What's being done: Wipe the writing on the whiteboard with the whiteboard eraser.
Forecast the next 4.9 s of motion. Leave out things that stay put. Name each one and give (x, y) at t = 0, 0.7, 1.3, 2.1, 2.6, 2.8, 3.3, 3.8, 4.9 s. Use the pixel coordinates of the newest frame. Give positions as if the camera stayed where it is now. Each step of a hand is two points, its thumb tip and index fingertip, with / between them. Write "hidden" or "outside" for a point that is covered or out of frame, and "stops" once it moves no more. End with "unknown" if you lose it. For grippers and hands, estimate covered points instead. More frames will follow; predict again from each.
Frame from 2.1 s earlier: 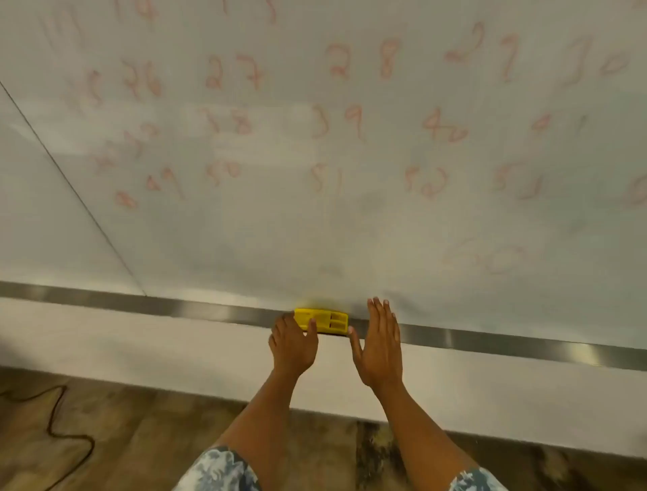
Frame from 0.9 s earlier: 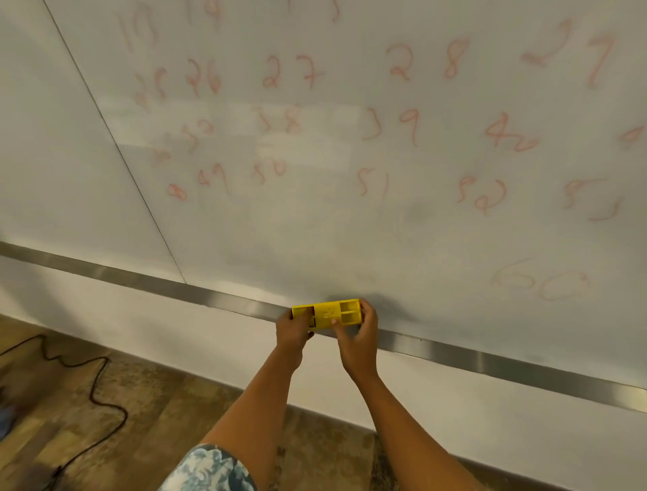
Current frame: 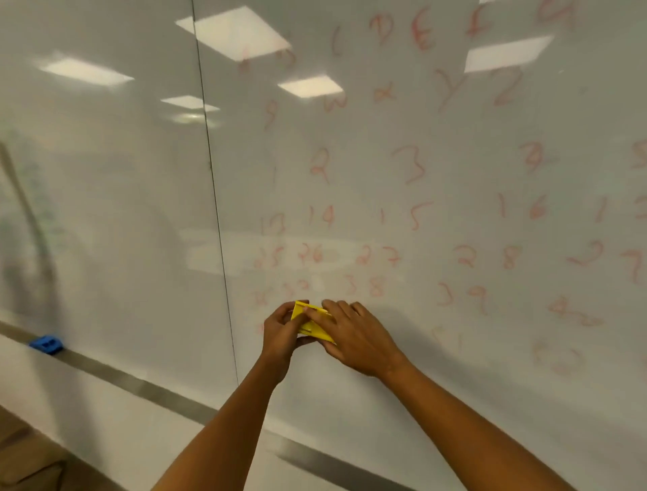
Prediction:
yellow whiteboard eraser: (317, 323) (281, 199) (274, 174) (269, 136) (314, 42) (276, 43) (293, 39) (257, 96) (338, 39)
left hand: (304, 308)/(307, 302) (228, 192)/(226, 172) (233, 165)/(221, 136) (234, 168)/(221, 138) (233, 158)/(222, 127) (231, 121)/(213, 89) (233, 121)/(214, 90) (242, 132)/(223, 104) (314, 121)/(300, 81)
right hand: (321, 330)/(310, 300) (285, 208)/(272, 191) (278, 189)/(263, 165) (272, 146)/(258, 125) (303, 52)/(309, 20) (264, 53)/(268, 22) (287, 52)/(285, 20) (258, 108)/(248, 81) (329, 53)/(329, 17)

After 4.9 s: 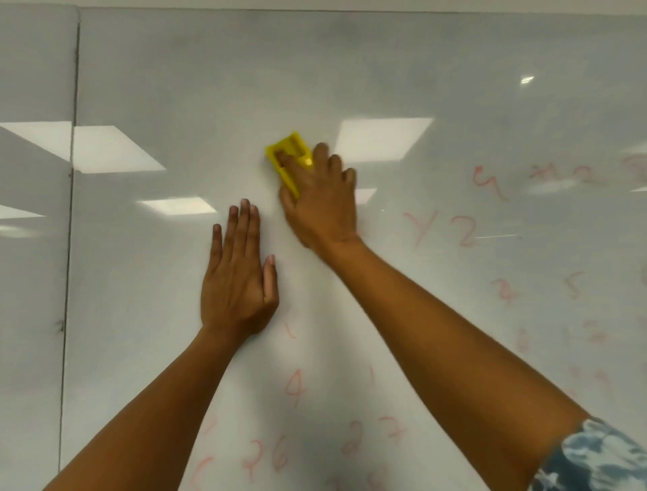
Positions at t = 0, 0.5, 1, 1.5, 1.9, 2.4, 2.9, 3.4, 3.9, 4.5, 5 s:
yellow whiteboard eraser: (300, 172) (447, 180) (455, 226) (477, 290) (430, 310) (382, 279) (293, 292) (338, 331) (241, 334) (250, 365) (190, 397)
left hand: (267, 256)/(247, 209) (261, 257)/(239, 209) (261, 257)/(239, 208) (237, 302)/(218, 253) (229, 314)/(211, 266) (214, 314)/(206, 264) (188, 286)/(161, 241) (170, 329)/(148, 280) (134, 378)/(121, 329) (130, 380)/(121, 331) (127, 379)/(119, 333)
right hand: (288, 185)/(288, 151) (440, 191)/(444, 160) (437, 236)/(449, 207) (470, 307)/(465, 271) (398, 324)/(410, 289) (379, 295)/(362, 260) (284, 322)/(272, 285) (333, 347)/(316, 312) (229, 366)/(217, 327) (244, 380)/(227, 345) (186, 419)/(171, 380)

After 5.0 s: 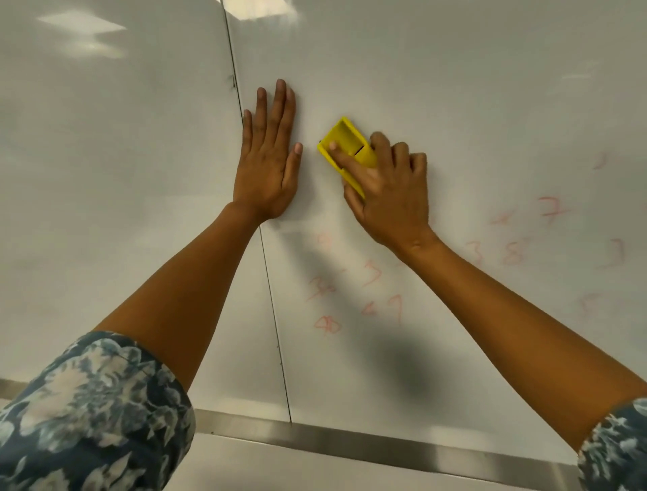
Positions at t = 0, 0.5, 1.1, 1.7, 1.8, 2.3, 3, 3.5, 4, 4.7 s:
yellow whiteboard eraser: (355, 158) (321, 321) (368, 227) (377, 345) (393, 320) (486, 121) (474, 315) (643, 86) (505, 309) outside
left hand: (296, 139)/(282, 94) (297, 176)/(279, 134) (299, 178)/(278, 137) (299, 180)/(277, 138) (300, 180)/(276, 138) (335, 161)/(308, 116) (445, 127)/(431, 75) stops
right hand: (351, 177)/(339, 140) (333, 334)/(308, 321) (368, 244)/(348, 220) (390, 348)/(362, 338) (402, 325)/(374, 317) (479, 160)/(460, 124) (488, 327)/(450, 315) (618, 124)/(622, 74) (516, 323)/(480, 306) outside

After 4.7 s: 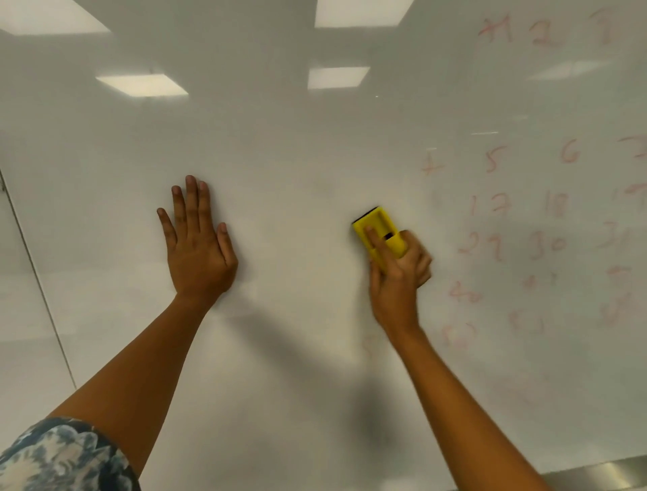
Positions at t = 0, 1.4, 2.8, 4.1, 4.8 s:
yellow whiteboard eraser: (383, 240) (361, 186) (441, 108) (461, 25) outside
left hand: (216, 222)/(191, 183) (285, 209)/(259, 169) (365, 134)/(346, 82) (417, 102)/(393, 51) (420, 102)/(396, 48)
right hand: (373, 266)/(365, 233) (365, 204)/(359, 166) (439, 125)/(438, 85) (454, 44)/outside outside

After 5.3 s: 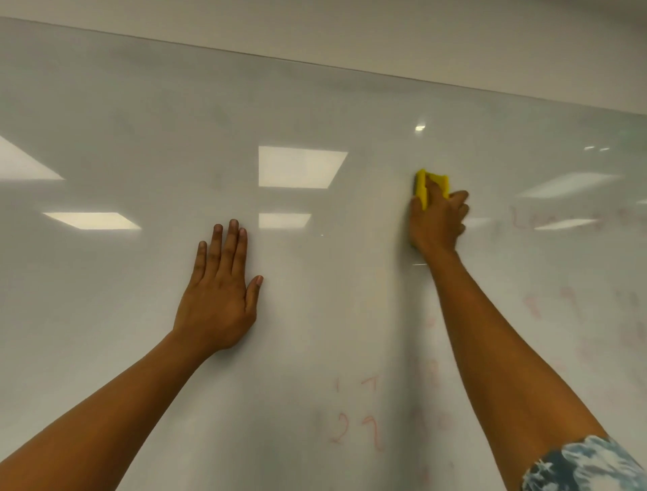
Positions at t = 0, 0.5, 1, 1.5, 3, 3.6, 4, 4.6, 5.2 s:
yellow whiteboard eraser: (432, 199) (336, 240) (457, 306) (346, 263) (441, 401) (239, 476) (444, 469) outside outside
left hand: (257, 276)/(237, 228) (258, 276)/(237, 228) (151, 320)/(136, 268) (115, 320)/(98, 266) (146, 368)/(124, 317) (145, 369)/(124, 317) (148, 369)/(125, 318) stops
right hand: (418, 200)/(432, 181) (330, 257)/(325, 226) (438, 307)/(455, 292) (318, 263)/(339, 243) (423, 397)/(439, 384) outside/(225, 451) (422, 468)/(439, 454) outside outside

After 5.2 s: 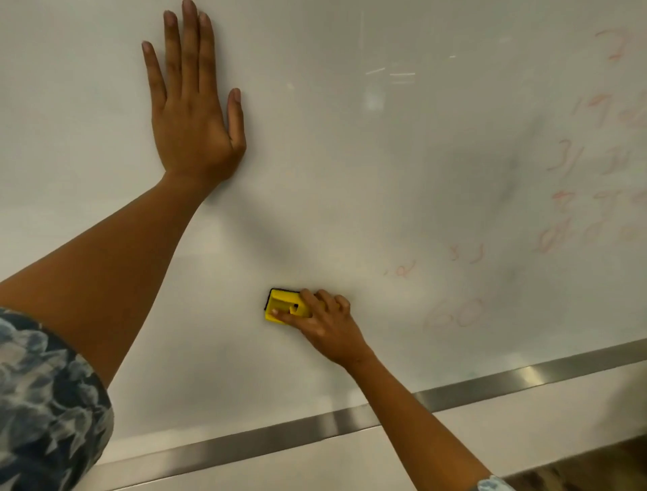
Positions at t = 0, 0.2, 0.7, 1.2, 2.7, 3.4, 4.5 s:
yellow whiteboard eraser: (296, 308) (342, 217) (290, 301) (449, 253) (480, 312) (429, 308) (504, 113)
left hand: (231, 82)/(188, 15) (230, 83)/(188, 18) (228, 83)/(187, 18) (354, 155)/(350, 100) (393, 195)/(392, 145) (396, 192)/(394, 142) (472, 62)/outside
right hand: (302, 316)/(278, 307) (341, 235)/(329, 209) (292, 318)/(276, 296) (443, 271)/(443, 242) (467, 318)/(478, 308) (409, 311)/(425, 303) (495, 137)/(513, 88)

